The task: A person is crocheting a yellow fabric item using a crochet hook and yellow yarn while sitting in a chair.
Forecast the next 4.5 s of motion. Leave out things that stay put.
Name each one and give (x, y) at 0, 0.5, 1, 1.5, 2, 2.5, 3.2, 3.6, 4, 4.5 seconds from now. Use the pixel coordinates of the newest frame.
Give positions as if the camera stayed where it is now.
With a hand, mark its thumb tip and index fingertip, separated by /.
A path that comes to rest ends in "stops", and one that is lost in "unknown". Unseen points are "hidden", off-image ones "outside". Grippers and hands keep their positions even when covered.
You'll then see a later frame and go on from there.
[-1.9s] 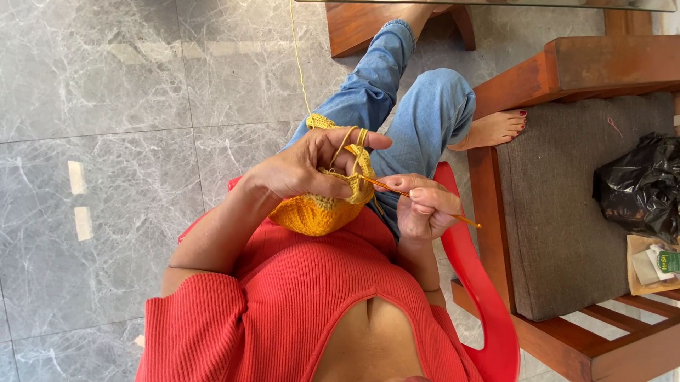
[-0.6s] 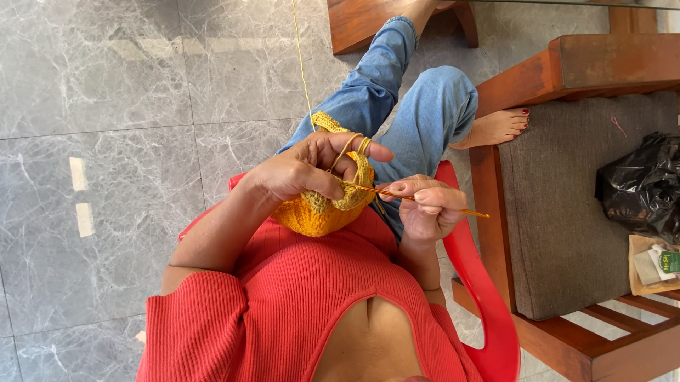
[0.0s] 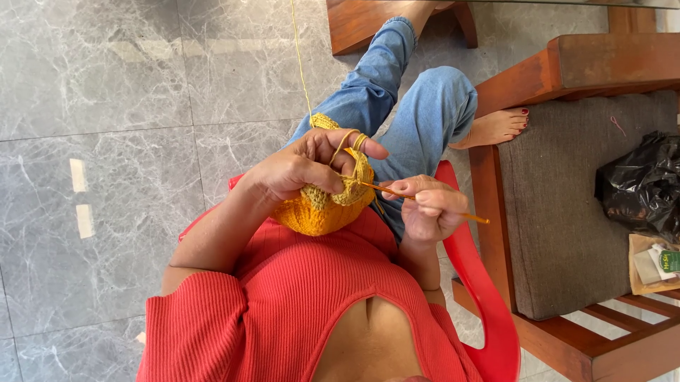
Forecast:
yellow crocheted fabric with working yarn: (327, 202) (343, 198) (344, 195) (349, 198) (349, 199) (354, 200) (346, 198) (347, 197) (350, 197) (342, 191)
orange metal crochet hook: (419, 199) (412, 175) (420, 164) (427, 173) (424, 180) (410, 196) (429, 177) (425, 177) (419, 183) (384, 179)
left hand: (343, 190)/(382, 149) (374, 195)/(374, 104) (371, 180)/(376, 110) (362, 176)/(377, 132) (350, 178)/(373, 139) (356, 158)/(374, 133) (351, 171)/(371, 132) (352, 166)/(372, 125) (351, 160)/(370, 137) (368, 163)/(368, 107)
right hand: (434, 212)/(420, 201) (428, 177)/(417, 171) (445, 167)/(434, 161) (452, 172)/(437, 167) (444, 180)/(431, 174) (406, 189)/(401, 185) (450, 177)/(436, 172) (442, 177)/(429, 173) (420, 176)/(411, 174) (373, 174)/(377, 163)

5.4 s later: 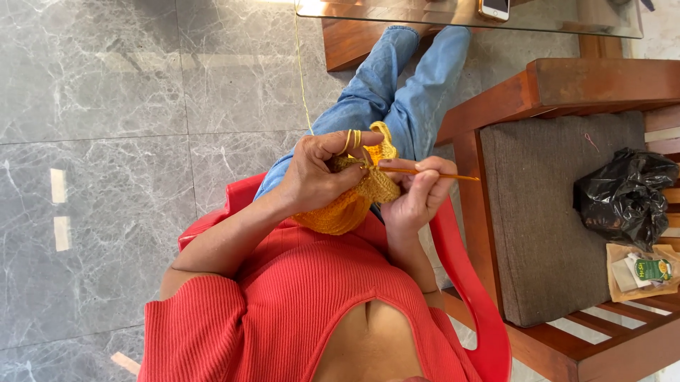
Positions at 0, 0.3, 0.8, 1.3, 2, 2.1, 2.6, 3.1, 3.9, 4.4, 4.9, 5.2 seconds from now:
yellow crocheted fabric with working yarn: (351, 195) (348, 195) (355, 192) (355, 194) (348, 195) (348, 195) (347, 197) (350, 196) (349, 193) (346, 196) (338, 202) (335, 203)
orange metal crochet hook: (419, 173) (403, 172) (420, 186) (410, 195) (411, 191) (420, 199) (417, 205) (415, 192) (408, 198) (413, 208) (419, 205) (417, 215)
left hand: (362, 171)/(377, 141) (374, 179)/(381, 133) (348, 145)/(326, 156) (384, 205)/(347, 90) (374, 184)/(355, 92) (371, 181)/(356, 92) (358, 179)/(378, 120) (378, 190)/(385, 118) (367, 172)/(366, 115) (364, 177)/(372, 131) (359, 195)/(386, 146) (354, 199)/(390, 156)
right hand: (434, 172)/(424, 172) (408, 172)/(400, 167) (440, 179)/(424, 181) (421, 198)/(413, 190) (420, 193)/(416, 187) (429, 203)/(426, 195) (429, 209)/(421, 204) (431, 195)/(422, 190) (415, 208)/(409, 192) (422, 216)/(419, 207) (432, 212)/(422, 202) (424, 227)/(416, 212)

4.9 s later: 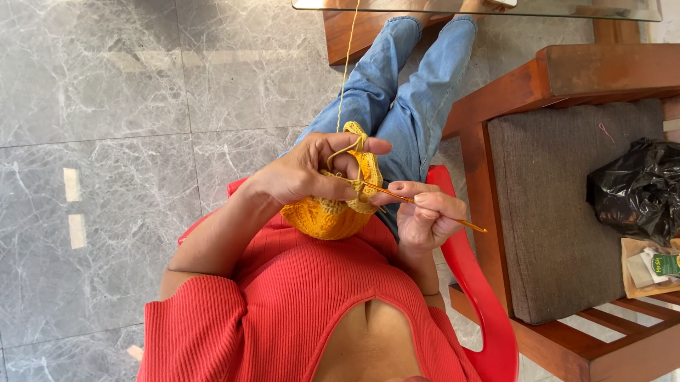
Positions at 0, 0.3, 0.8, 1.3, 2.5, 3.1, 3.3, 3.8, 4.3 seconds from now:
yellow crocheted fabric with working yarn: (336, 204) (333, 205) (345, 200) (350, 197) (351, 200) (353, 202) (358, 203) (347, 195) (350, 194)
orange metal crochet hook: (421, 205) (418, 215) (404, 180) (403, 175) (424, 186) (420, 192) (415, 194) (390, 185) (415, 197)
left hand: (357, 196)/(385, 144) (352, 201)/(389, 155) (385, 196)/(389, 130) (381, 186)/(384, 124) (357, 175)/(379, 155) (356, 175)/(380, 162) (359, 172)/(385, 161) (376, 172)/(370, 114) (365, 165)/(369, 115)
right hand: (433, 212)/(424, 202) (426, 228)/(417, 212) (426, 186)/(415, 178) (406, 189)/(406, 181) (437, 187)/(421, 182) (418, 190)/(406, 183) (403, 190)/(397, 182) (383, 190)/(387, 176) (423, 202)/(415, 189)

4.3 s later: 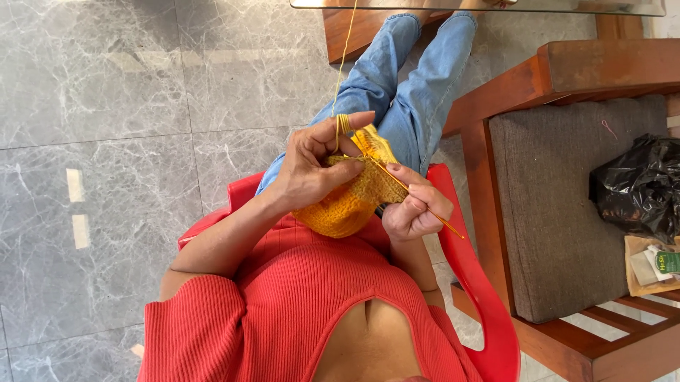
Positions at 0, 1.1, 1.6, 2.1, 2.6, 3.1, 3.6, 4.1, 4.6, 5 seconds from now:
orange metal crochet hook: (414, 196) (383, 185) (405, 193) (415, 205) (408, 209) (404, 218) (405, 215) (427, 193) (416, 180) (428, 189)
left hand: (363, 165)/(366, 114) (379, 178)/(365, 107) (368, 168)/(370, 118) (362, 169)/(377, 139) (363, 167)/(368, 133) (361, 166)/(372, 149) (353, 168)/(366, 153) (363, 178)/(374, 153) (355, 160)/(364, 166) (350, 172)/(344, 189)
right hand: (422, 201)/(414, 189) (375, 191)/(379, 184) (413, 204)/(410, 191) (418, 210)/(416, 198) (404, 219)/(408, 203) (391, 225)/(397, 210) (395, 215)/(397, 209) (447, 194)/(431, 193) (437, 183)/(424, 178) (453, 187)/(437, 183)

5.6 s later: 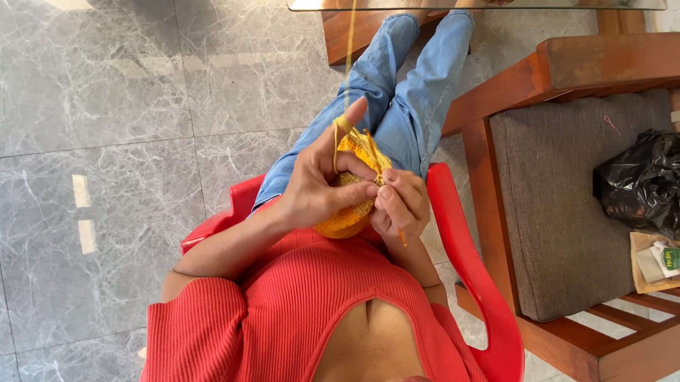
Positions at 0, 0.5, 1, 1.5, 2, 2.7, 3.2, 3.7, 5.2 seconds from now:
yellow crocheted fabric with working yarn: (350, 193) (346, 195) (342, 197) (336, 200) (332, 205) (341, 200) (341, 199) (343, 200) (351, 200)
orange metal crochet hook: (387, 191) (409, 197) (418, 205) (413, 212) (418, 211) (410, 183) (416, 172) (421, 179) (417, 173)
left hand: (378, 193)/(359, 103) (368, 181)/(361, 106) (364, 183)/(366, 111) (351, 183)/(373, 131) (351, 208)/(383, 154) (371, 193)/(374, 125) (370, 190)/(370, 156) (371, 187)/(372, 128) (379, 192)/(377, 109)
right hand: (379, 196)/(381, 192) (418, 207)/(411, 192) (422, 212)/(417, 198) (422, 222)/(413, 209) (427, 223)/(416, 210) (424, 189)/(410, 180) (441, 172)/(426, 169) (439, 182)/(424, 176) (442, 171)/(426, 169)

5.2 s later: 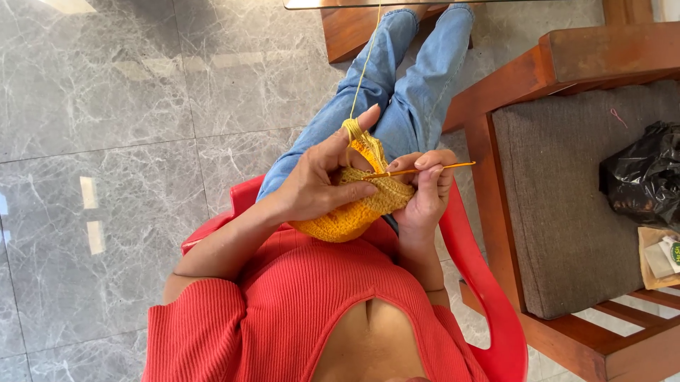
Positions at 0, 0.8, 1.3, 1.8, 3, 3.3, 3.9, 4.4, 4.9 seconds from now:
orange metal crochet hook: (418, 171) (420, 169) (426, 178) (426, 181) (411, 201) (425, 192) (416, 179) (409, 188) (391, 207)
left hand: (379, 192)/(374, 107) (377, 187)/(374, 117) (366, 179)/(370, 126) (360, 177)/(370, 137) (365, 173)/(369, 133) (357, 175)/(370, 150) (363, 184)/(368, 168) (348, 207)/(351, 94) (373, 181)/(331, 93)
right hand: (443, 169)/(427, 167) (446, 170)/(433, 165) (454, 180)/(437, 173) (445, 183)/(431, 178) (416, 207)/(410, 194) (440, 193)/(429, 189) (433, 179)/(418, 176) (423, 186)/(412, 184) (386, 208)/(385, 195)

